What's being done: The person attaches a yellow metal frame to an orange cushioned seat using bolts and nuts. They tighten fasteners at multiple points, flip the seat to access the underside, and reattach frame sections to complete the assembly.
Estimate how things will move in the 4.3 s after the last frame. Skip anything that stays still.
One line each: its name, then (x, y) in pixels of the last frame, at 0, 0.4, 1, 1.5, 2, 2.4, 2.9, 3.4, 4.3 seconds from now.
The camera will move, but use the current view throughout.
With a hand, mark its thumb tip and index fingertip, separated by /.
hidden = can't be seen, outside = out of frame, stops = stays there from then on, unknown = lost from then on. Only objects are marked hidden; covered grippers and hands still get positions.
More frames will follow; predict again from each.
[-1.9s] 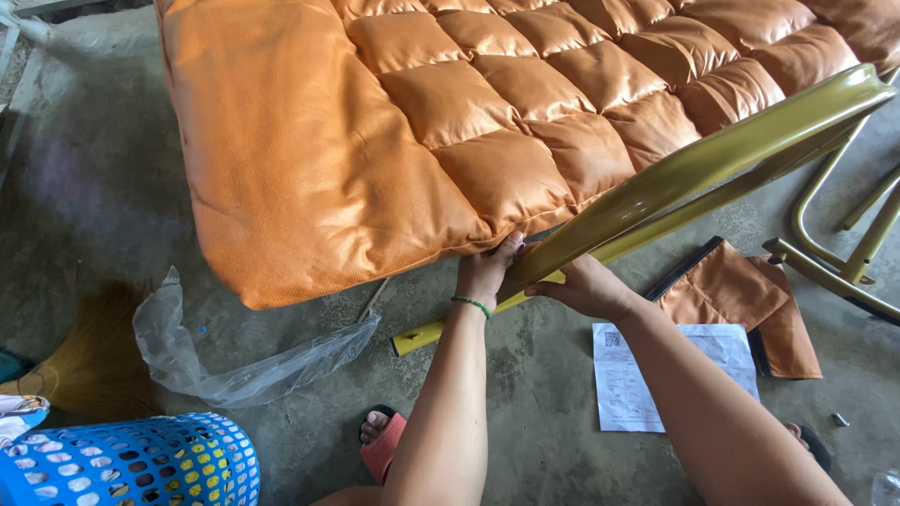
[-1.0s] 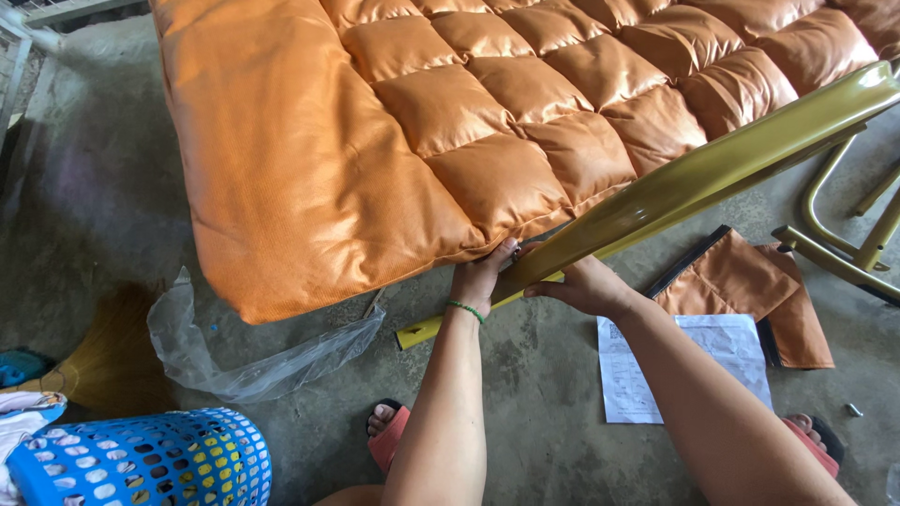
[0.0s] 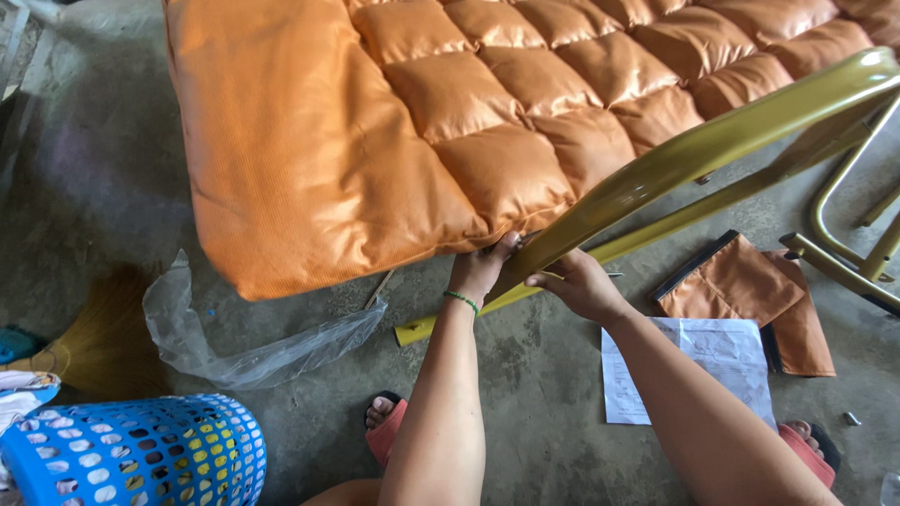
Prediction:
yellow metal rocker side frame: (689, 157) (684, 147) (668, 106) (674, 103) (674, 103) (676, 102) (659, 110) (596, 140) (646, 123)
orange cushioned seat: (481, 108) (480, 104) (480, 99) (477, 101) (477, 103) (478, 103) (481, 113) (459, 130) (472, 107)
silver bolt: hidden hidden hidden hidden hidden (518, 293) (580, 353) hidden hidden
left hand: (514, 234)/(511, 229) (508, 231)/(510, 235) (542, 261)/(523, 243) (539, 263)/(524, 256) (539, 261)/(523, 255) (540, 261)/(525, 258) (535, 265)/(522, 255) (519, 263)/(515, 257) (527, 264)/(520, 267)
right hand: (528, 282)/(523, 250) (523, 282)/(518, 240) (530, 271)/(527, 268) (537, 289)/(539, 280) (486, 285)/(478, 278) (527, 305)/(527, 304) (587, 356)/(598, 352) (544, 356)/(532, 352) (541, 300)/(538, 301)

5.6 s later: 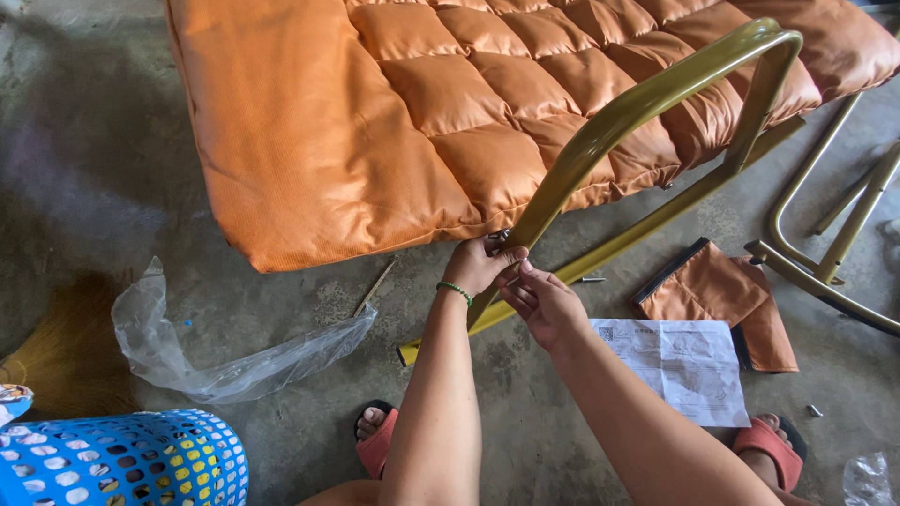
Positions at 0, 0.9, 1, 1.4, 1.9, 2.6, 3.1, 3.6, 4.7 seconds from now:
silver hex key: (512, 280) (520, 269) (521, 269) (528, 268) (520, 268) (532, 268) (521, 270) hidden (527, 261)
left hand: (526, 252)/(516, 248) (524, 251)/(518, 249) (520, 250)/(519, 249) (525, 254)/(514, 253) (522, 253)/(517, 249) (512, 236)/(506, 253) (495, 234)/(506, 240) stops
right hand: (527, 264)/(517, 271) (516, 277)/(533, 282) (522, 264)/(530, 281) (546, 257)/(532, 294) (534, 260)/(509, 282) (541, 261)/(525, 293) (532, 260)/(512, 287) (527, 266)/(538, 281) (526, 262)/(532, 278)

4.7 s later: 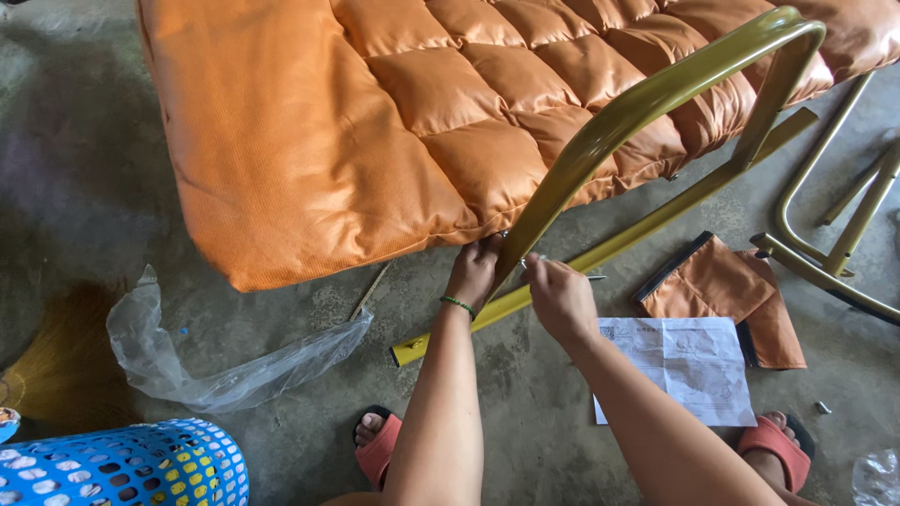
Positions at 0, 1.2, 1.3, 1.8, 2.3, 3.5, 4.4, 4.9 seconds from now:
yellow metal rocker side frame: (668, 89) (671, 88) (669, 86) (668, 91) (624, 109) (672, 76) (664, 107) (652, 93)
orange cushioned seat: (471, 103) (474, 102) (473, 103) (470, 105) (456, 110) (477, 83) (484, 86) (478, 79)
silver hex key: (526, 261) (528, 265) (521, 267) (548, 290) (567, 307) hidden hidden (505, 268)
left hand: (497, 236)/(500, 235) (486, 231)/(498, 227) (485, 229)/(501, 230) (485, 231)/(499, 227) (481, 242)/(485, 240) (515, 288)/(484, 235) (489, 264)/(486, 231) (485, 231)/(486, 219)
right hand: (525, 263)/(532, 279) (549, 255)/(529, 274) (535, 263)/(518, 288) (508, 282)/(501, 278) (581, 317)/(581, 306) (584, 123)/(566, 125) (574, 182)/(568, 181) (517, 272)/(512, 266)

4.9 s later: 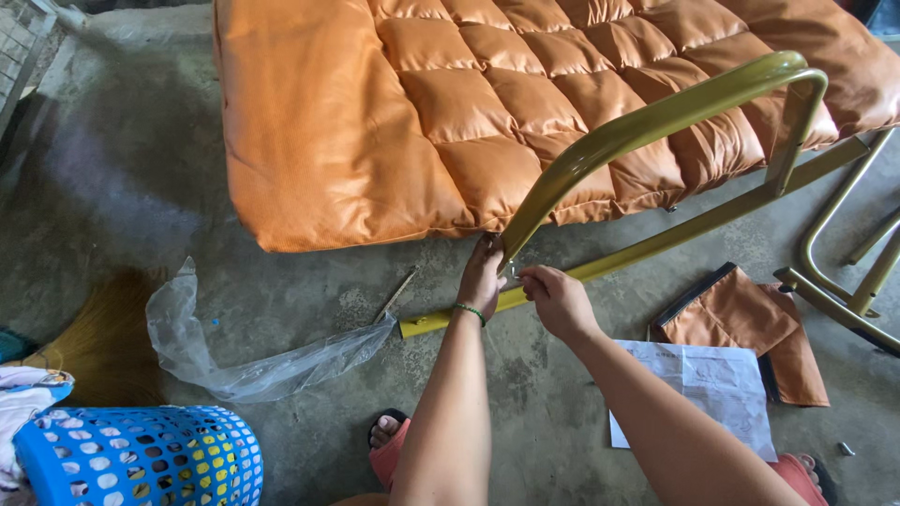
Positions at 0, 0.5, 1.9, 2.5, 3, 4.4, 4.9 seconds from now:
left hand: (498, 240)/(500, 231) (494, 245)/(496, 231) (508, 241)/(511, 229) (508, 243)/(509, 229) (505, 243)/(507, 229) (498, 247)/(507, 237) (468, 239)/(503, 226)
right hand: (526, 279)/(522, 274) (528, 274)/(521, 266) (533, 274)/(527, 270) (521, 283)/(517, 278) (530, 278)/(523, 267) (516, 276)/(509, 272) (495, 275)/(523, 268)

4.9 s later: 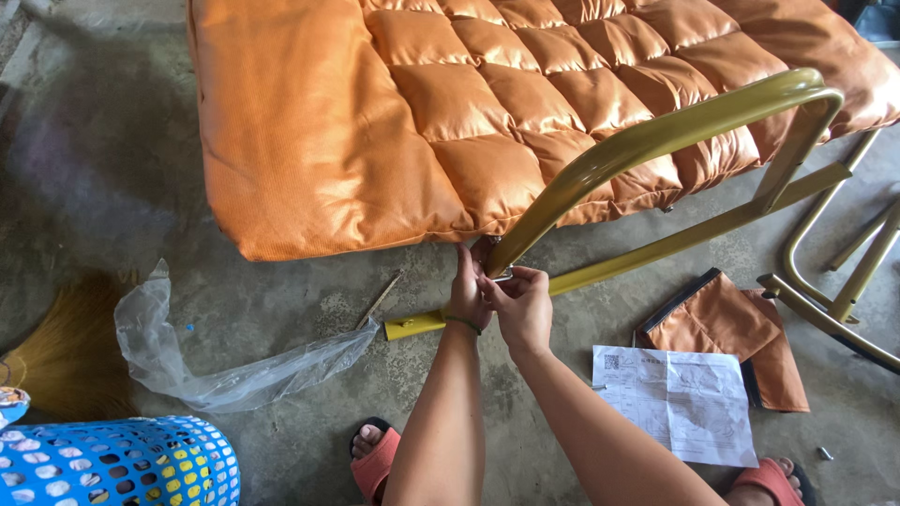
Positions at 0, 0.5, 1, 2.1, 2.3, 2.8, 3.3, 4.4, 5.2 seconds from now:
yellow metal rocker side frame: (668, 132) (662, 117) (660, 116) (658, 118) (655, 114) (646, 113) (650, 120) (666, 130) (630, 142)
orange cushioned seat: (495, 103) (490, 97) (487, 96) (481, 102) (479, 102) (472, 103) (482, 104) (485, 116) (485, 116)
silver hex key: (503, 277) (509, 272) (502, 275) (493, 279) (498, 275) (490, 272) hidden (517, 397) (517, 397)
left hand: (456, 243)/(493, 229) (456, 244)/(484, 230) (451, 238)/(492, 225) (449, 239)/(488, 231) (451, 241)/(488, 230) (447, 243)/(483, 231) (482, 255)/(487, 231) (467, 279)/(487, 275) (481, 276)/(467, 246)
right hand: (484, 281)/(512, 273) (520, 273)/(507, 292) (490, 298)/(497, 292) (491, 289)/(510, 260) (494, 285)/(508, 273) (486, 275)/(503, 282) (495, 279)/(509, 250) (577, 141)/(559, 175) (529, 221)/(529, 199)

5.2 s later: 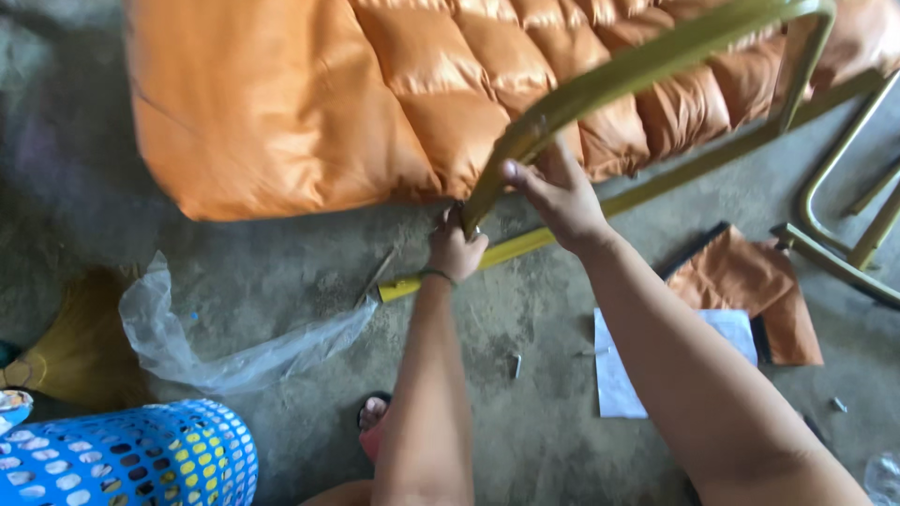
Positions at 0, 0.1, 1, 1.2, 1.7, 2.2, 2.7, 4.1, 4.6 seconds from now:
yellow metal rocker side frame: (633, 70) (612, 65) (641, 31) (641, 31) (641, 31) (641, 31) (641, 31) (672, 21) (662, 20)
orange cushioned seat: (457, 70) (457, 70) (457, 70) (457, 70) (457, 70) (457, 70) (457, 70) (486, 30) (513, 39)
silver hex key: (516, 365) (516, 365) hidden hidden (721, 296) hidden hidden hidden hidden
left hand: (477, 237)/(460, 206) (477, 240)/(446, 203) (508, 305)/(500, 284) (530, 302)/(529, 288) (682, 265)/(686, 265) (884, 305)/(852, 293) (618, 287)/(615, 285) (560, 159)/(548, 184) (540, 171)/(535, 177)
right hand: (519, 173)/(519, 148) (519, 212)/(527, 190) (531, 342)/(528, 334) (554, 306)/(555, 304) (695, 300)/(691, 301) outside (699, 301)/(687, 295) (764, 94)/(791, 64) (754, 140)/(775, 108)

